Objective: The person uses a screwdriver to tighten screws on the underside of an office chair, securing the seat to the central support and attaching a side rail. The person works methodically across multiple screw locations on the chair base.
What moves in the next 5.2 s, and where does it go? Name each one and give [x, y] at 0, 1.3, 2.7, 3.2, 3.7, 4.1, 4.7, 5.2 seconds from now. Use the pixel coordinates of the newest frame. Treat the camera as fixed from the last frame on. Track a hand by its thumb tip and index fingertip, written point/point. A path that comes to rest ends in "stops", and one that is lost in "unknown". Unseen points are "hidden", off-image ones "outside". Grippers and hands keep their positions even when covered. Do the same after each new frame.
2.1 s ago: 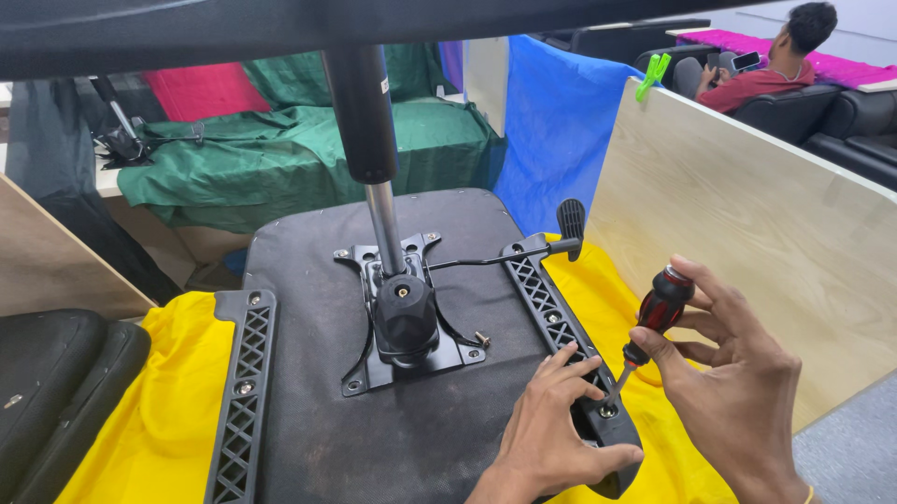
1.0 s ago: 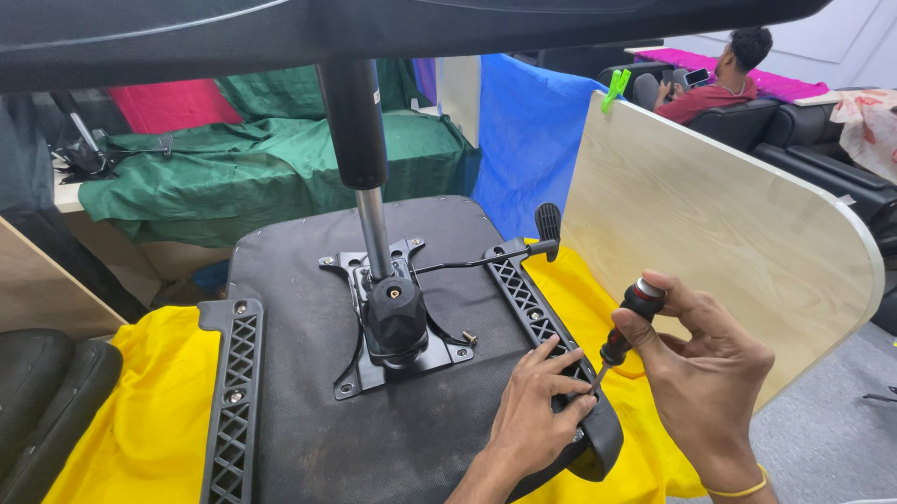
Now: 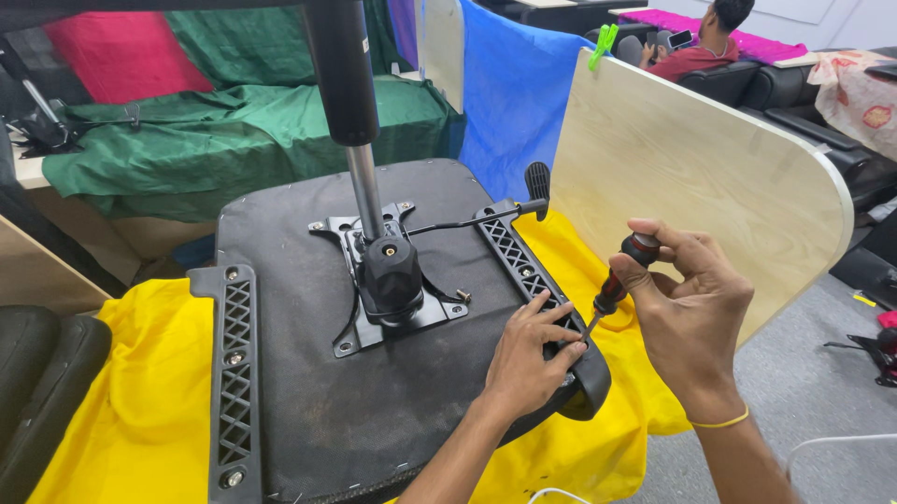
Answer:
red and black screwdriver: [618, 284] hidden [615, 264] [608, 266] [610, 271] stops
left hand: [579, 348]/[580, 340] [539, 297]/[549, 298] [575, 354]/[568, 337] [580, 349]/[576, 339] stops
right hand: [617, 258]/[634, 222] [634, 271]/[657, 243] [595, 260]/[627, 204] [604, 254]/[615, 209] [610, 248]/[621, 212] [614, 249]/[617, 220] [624, 243]/[629, 218] [639, 229]/[629, 215]

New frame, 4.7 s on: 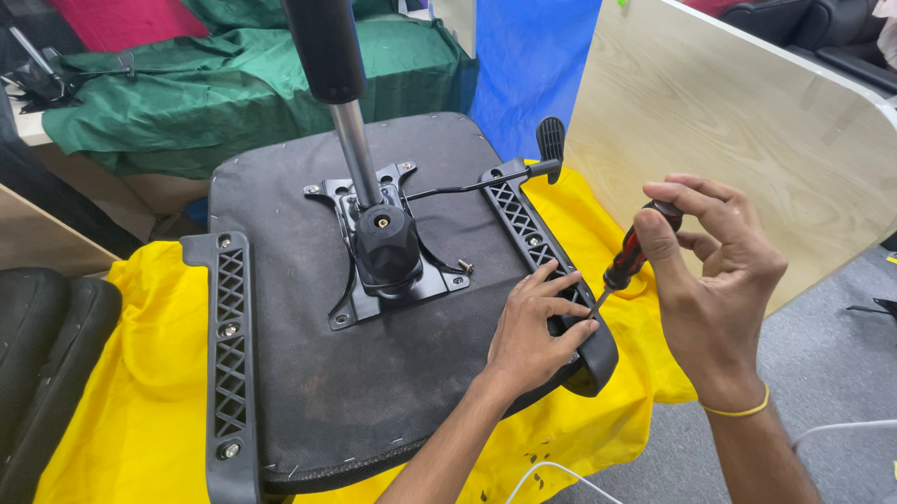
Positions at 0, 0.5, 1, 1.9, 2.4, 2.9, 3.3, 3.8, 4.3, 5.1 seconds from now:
red and black screwdriver: [631, 256] [635, 250] [642, 250] [633, 249] [637, 248] [645, 245] [648, 251] [640, 252] stops
right hand: [647, 220]/[653, 191] [665, 204]/[654, 187] [676, 203]/[658, 190] [644, 210]/[659, 182] [655, 206]/[662, 187] [679, 203]/[672, 182] [699, 199]/[676, 184] [659, 196]/[667, 182] [652, 200]/[663, 189] [653, 207]/[666, 191]

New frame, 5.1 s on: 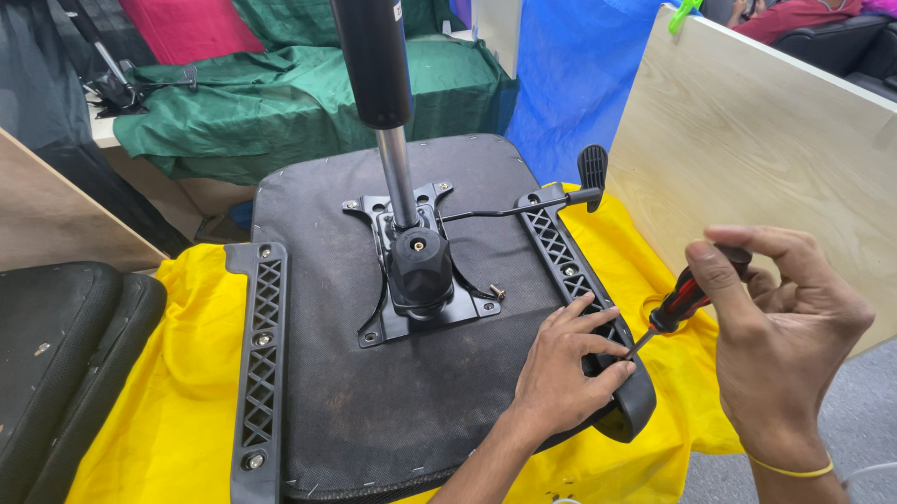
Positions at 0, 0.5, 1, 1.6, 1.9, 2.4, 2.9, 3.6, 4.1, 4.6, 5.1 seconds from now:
red and black screwdriver: [683, 300] [687, 299] [681, 296] [677, 292] [669, 298] [688, 297] [705, 296] [700, 293] [698, 296] [683, 296] [695, 298]
right hand: [701, 251]/[717, 235] [711, 248]/[725, 230] [706, 253]/[719, 228] [708, 250]/[717, 224] [682, 242]/[704, 225] [724, 249]/[731, 230] [766, 242]/[751, 224] [751, 243]/[742, 232] [745, 247]/[727, 238] [720, 255]/[702, 240] [736, 257]/[732, 238]

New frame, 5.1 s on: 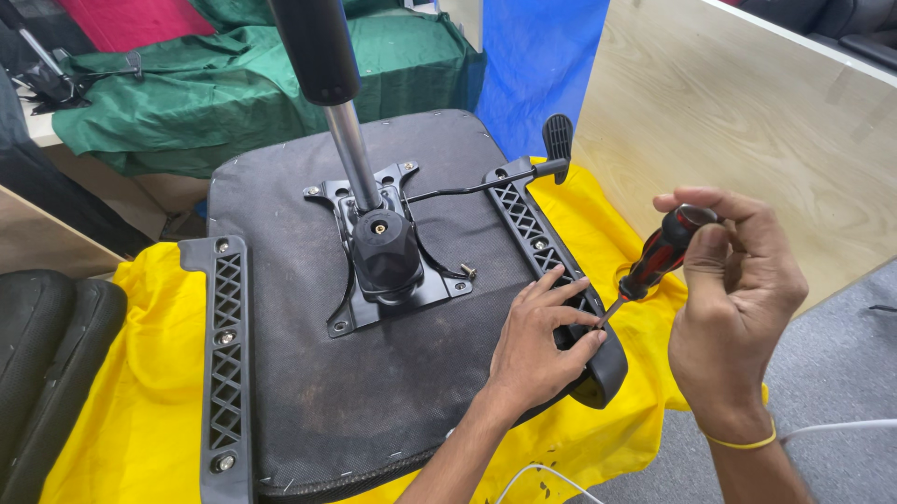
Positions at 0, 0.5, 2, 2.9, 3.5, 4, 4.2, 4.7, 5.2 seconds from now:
right hand: [689, 219]/[685, 200] [705, 214]/[700, 191] [677, 207]/[688, 191] [694, 205]/[687, 187] [689, 206]/[689, 181] [702, 209]/[683, 187] [673, 210]/[681, 188] [668, 208]/[675, 194] [700, 202]/[688, 191]

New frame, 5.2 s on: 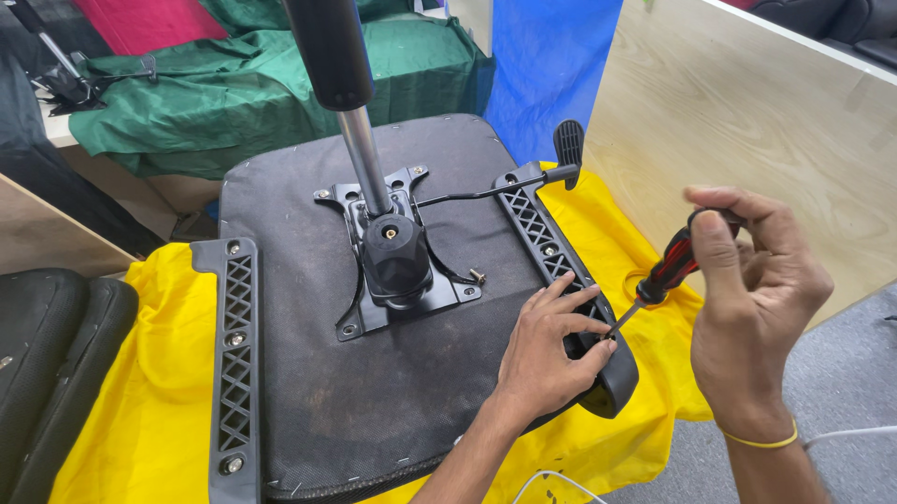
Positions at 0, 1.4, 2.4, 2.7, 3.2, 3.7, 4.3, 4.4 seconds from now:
red and black screwdriver: [670, 269] [674, 261] [671, 263] [670, 266] [655, 262] [632, 268] [642, 266] [648, 262]
right hand: [713, 210]/[701, 199] [718, 218]/[709, 193] [705, 218]/[709, 197] [698, 217]/[703, 192] [671, 217]/[695, 182] [647, 217]/[658, 194] [668, 205]/[670, 195] [691, 204]/[678, 195]

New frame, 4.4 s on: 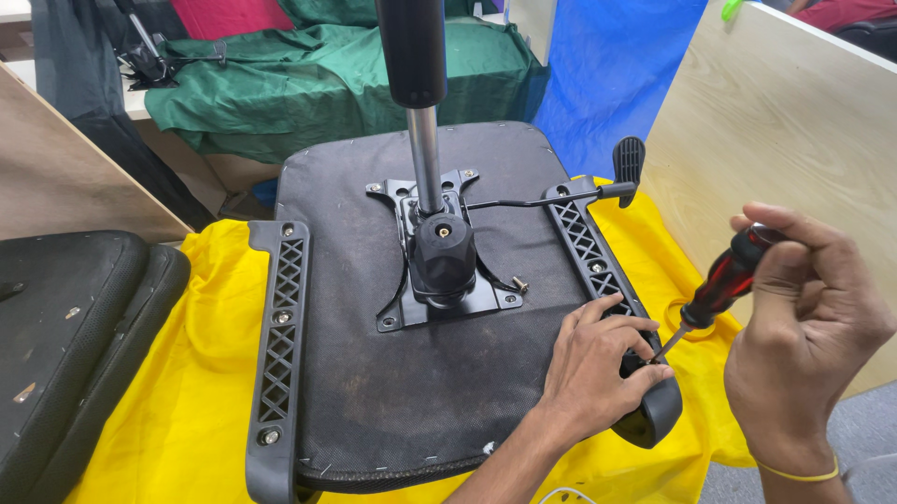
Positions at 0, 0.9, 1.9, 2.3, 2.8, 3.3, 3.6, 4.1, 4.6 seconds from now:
right hand: [777, 235]/[763, 224] [790, 236]/[769, 231] [789, 234]/[777, 225] [750, 235]/[769, 226] [771, 239]/[772, 232] [781, 237]/[771, 222] [738, 235]/[767, 219] [738, 242]/[755, 224] [807, 240]/[778, 229]

